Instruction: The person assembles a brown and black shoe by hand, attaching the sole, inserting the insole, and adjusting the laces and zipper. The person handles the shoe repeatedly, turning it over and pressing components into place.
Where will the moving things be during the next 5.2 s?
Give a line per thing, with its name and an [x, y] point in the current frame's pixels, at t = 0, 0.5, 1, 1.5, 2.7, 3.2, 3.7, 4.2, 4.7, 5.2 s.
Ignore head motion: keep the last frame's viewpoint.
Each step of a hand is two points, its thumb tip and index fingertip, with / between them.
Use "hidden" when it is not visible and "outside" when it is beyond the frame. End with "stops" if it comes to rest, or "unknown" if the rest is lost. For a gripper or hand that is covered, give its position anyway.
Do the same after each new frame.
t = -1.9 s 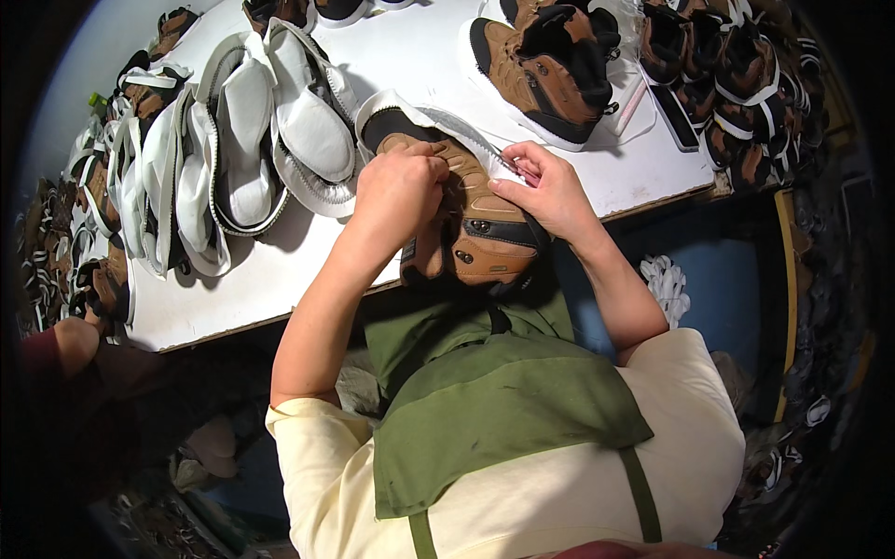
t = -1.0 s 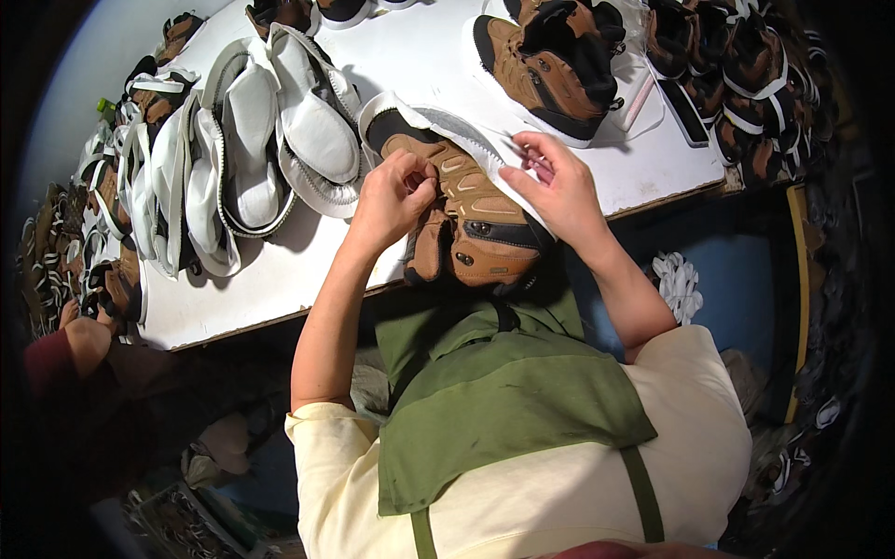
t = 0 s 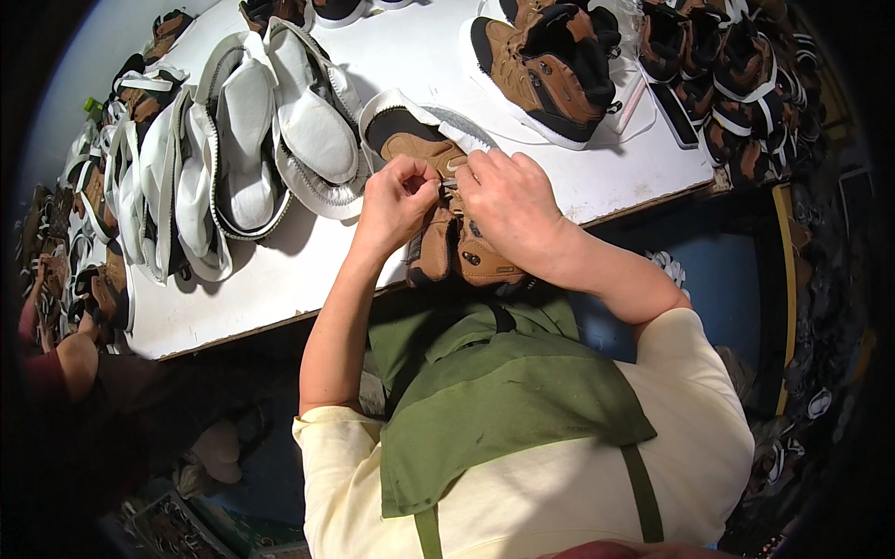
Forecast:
brown and black high-top shoe: [447, 200] [449, 200] [448, 200] [458, 197] [480, 186] [485, 193] [484, 194] [482, 197] [478, 201] [478, 204]
small metal thread snips: [456, 183] [458, 183] [462, 177] [514, 157] [536, 166] [532, 132] [516, 115] [510, 121] [507, 124] [501, 126]
left hand: [432, 180]/[428, 183] [434, 179]/[430, 182] [402, 170]/[401, 169] [400, 335]/[389, 297] [421, 117]/[424, 117] [437, 115]/[441, 115] [427, 117]/[444, 120] [446, 133]/[437, 129] [398, 126]/[402, 126] [427, 141]/[419, 134]
right hand: [479, 194]/[476, 186] [475, 192]/[474, 186] [481, 191]/[480, 176] [485, 170]/[508, 153] [521, 177]/[517, 181] [515, 136]/[512, 130] [484, 117]/[480, 140] [477, 124]/[480, 151] [471, 128]/[479, 157] [468, 131]/[476, 161]

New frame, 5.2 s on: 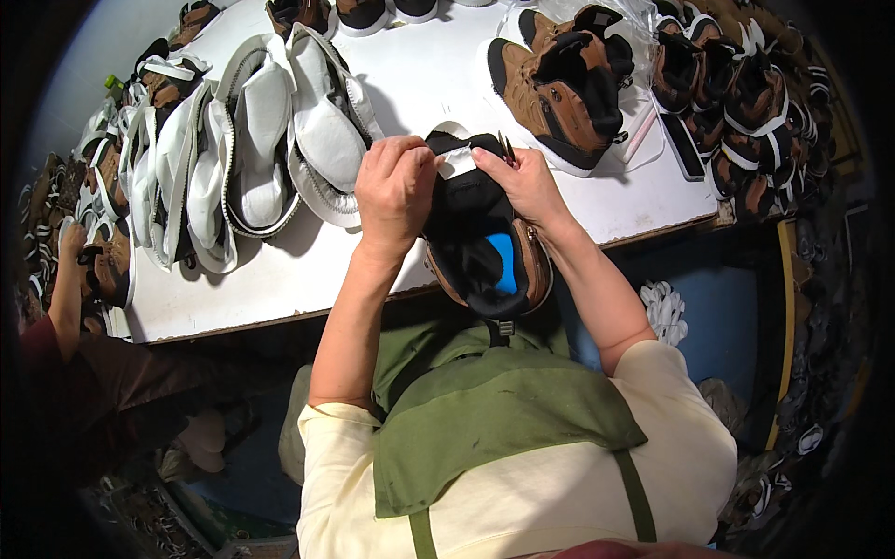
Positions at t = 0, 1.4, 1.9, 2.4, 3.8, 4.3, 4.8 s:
left hand: [435, 159]/[427, 152] [420, 179]/[429, 182] [416, 179]/[426, 183] [415, 179]/[425, 184] [417, 200]/[419, 198] [397, 210]/[402, 216] [393, 271]/[390, 275]
right hand: [475, 152]/[481, 182] [486, 141]/[470, 171] stops

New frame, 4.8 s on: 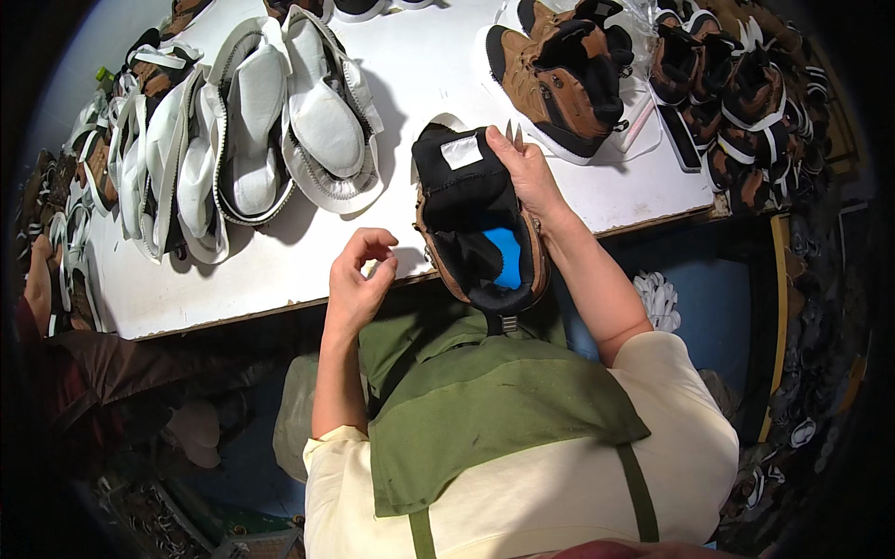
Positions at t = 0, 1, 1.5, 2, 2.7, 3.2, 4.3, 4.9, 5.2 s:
brown and black high-top shoe: [477, 215] [479, 215] [480, 216] [493, 206] [520, 202] [510, 199] [499, 208] stops
small metal thread snips: [513, 137] [516, 137] [516, 139] [551, 130] hidden hidden [579, 232] stops
left hand: [390, 258]/[387, 262] [425, 201]/[419, 195] [388, 204]/[389, 206] [420, 234]/[409, 206] [456, 235]/[466, 228] [466, 202]/[465, 179] [477, 211]/[472, 202] [467, 213]/[469, 201] [470, 215]/[470, 207]
right hand: [491, 128]/[476, 162] [493, 127]/[475, 160] [494, 127]/[478, 163] [533, 113]/[508, 127] [579, 128]/[534, 132] [583, 135]/[556, 146] [535, 235]/[546, 194] stops

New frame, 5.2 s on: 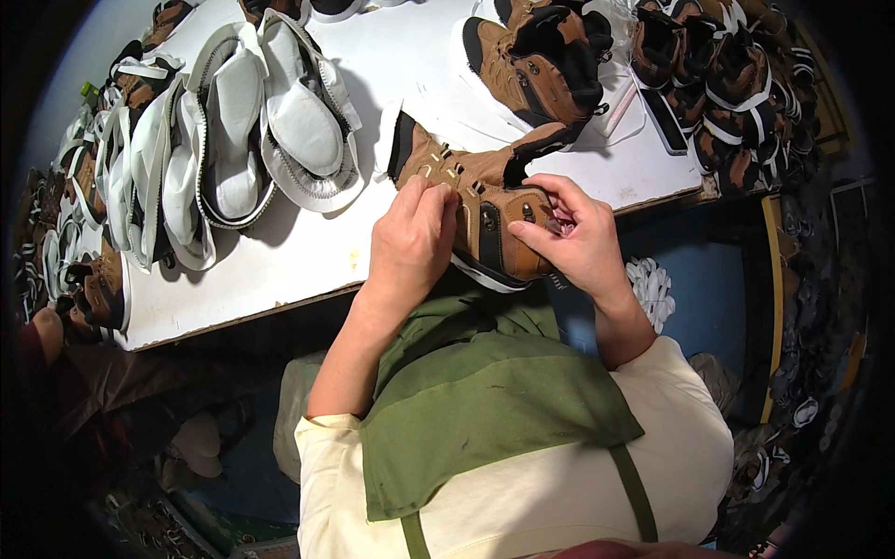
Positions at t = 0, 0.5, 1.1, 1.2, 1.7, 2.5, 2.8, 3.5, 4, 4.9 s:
brown and black high-top shoe: [475, 198] [476, 197] [472, 192] [472, 191] [470, 192] [471, 188] [472, 187] [491, 190] stops
small metal thread snips: [557, 222] [535, 232] [482, 202] [480, 198] [473, 200] [471, 196] [471, 196] [570, 175] [586, 191] [570, 247]
left hand: [450, 206]/[448, 197] [452, 204]/[448, 196] [452, 202]/[449, 193] [452, 203]/[449, 194] [453, 204]/[450, 198] [456, 204]/[454, 195] [458, 202]/[454, 194] [392, 204]/[401, 200] [433, 158]/[439, 147] [403, 156]/[414, 149]
right hand: [517, 227]/[526, 184] [512, 249]/[510, 183] [498, 214]/[493, 181] [501, 210]/[498, 192] [499, 213]/[493, 195] [494, 209]/[488, 195] [497, 209]/[495, 198] [537, 181]/[561, 158] [540, 222]/[544, 189] [537, 256]/[548, 233]

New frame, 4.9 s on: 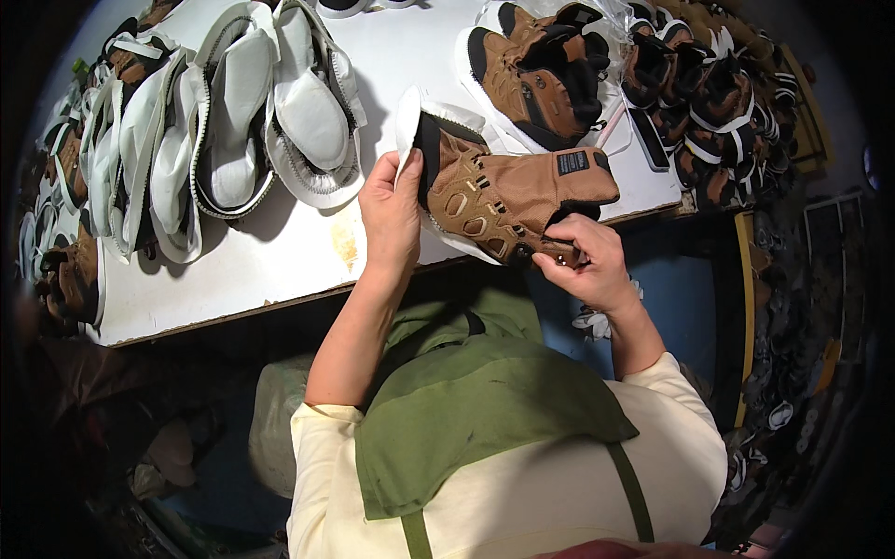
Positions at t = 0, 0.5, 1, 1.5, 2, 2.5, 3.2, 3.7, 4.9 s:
brown and black high-top shoe: [501, 191] [484, 189] [486, 191] [508, 189] [508, 182] [492, 180] [508, 137] [516, 127] [533, 109]
small metal thread snips: [571, 252] [549, 266] [549, 252] [605, 190] [600, 176] [588, 151] [613, 147] hidden [599, 67]
left hand: [413, 155]/[422, 150] [385, 154]/[410, 141] [389, 153]/[416, 141] [423, 129]/[443, 127] [488, 202]/[480, 182] [457, 198]/[467, 189] [420, 129]/[437, 117] [424, 132]/[449, 122] [414, 153]/[430, 161]
right hand: [538, 260]/[550, 238] [522, 260]/[531, 243] [524, 252]/[532, 230] [556, 202]/[563, 179] [550, 186]/[556, 167] [540, 163]/[539, 148] [577, 147]/[562, 140] [604, 106]/[567, 75] [542, 71]/[540, 61]

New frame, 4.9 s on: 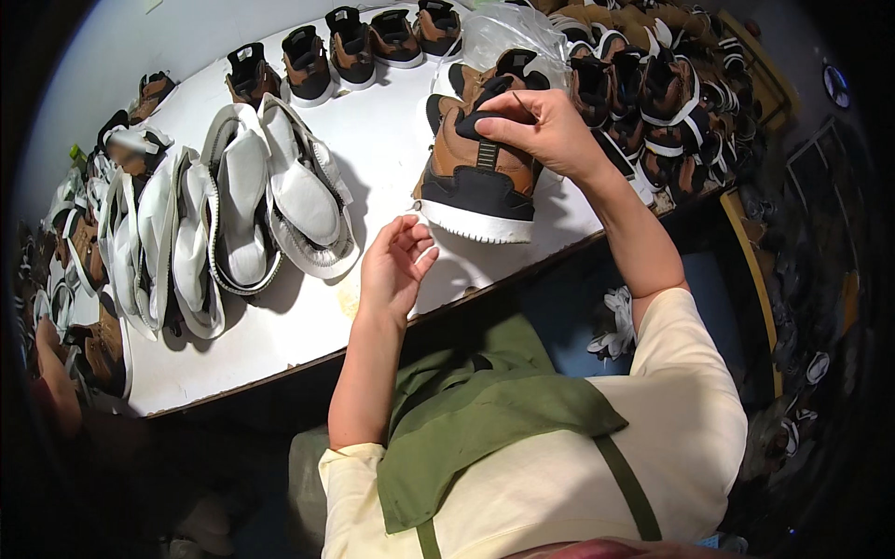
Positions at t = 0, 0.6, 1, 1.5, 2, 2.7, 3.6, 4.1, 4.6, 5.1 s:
brown and black high-top shoe: [478, 161] [475, 176] [448, 210] [442, 225] [438, 240] [442, 232] [439, 208] [443, 209] [423, 217] [418, 224]
small metal thread snips: [523, 109] [514, 130] [460, 201] [488, 196] [496, 210] [492, 178] [475, 226] [465, 233] [439, 262] [423, 281]
left hand: [396, 218]/[409, 223] [479, 251]/[433, 204] [445, 258]/[433, 245] [418, 273]/[414, 272] [414, 297]/[411, 298] [421, 264]/[419, 233] [422, 198]/[408, 188] [432, 204]/[415, 190] [405, 254]/[388, 222] [400, 287]/[392, 281]
right hand: [476, 128]/[476, 119] [468, 144]/[463, 131] [429, 210]/[424, 181] [454, 193]/[446, 195] [464, 215]/[456, 215] [463, 189]/[453, 188] [480, 239]/[474, 208] [478, 249]/[471, 217] [450, 272]/[443, 250] [439, 283]/[434, 262]

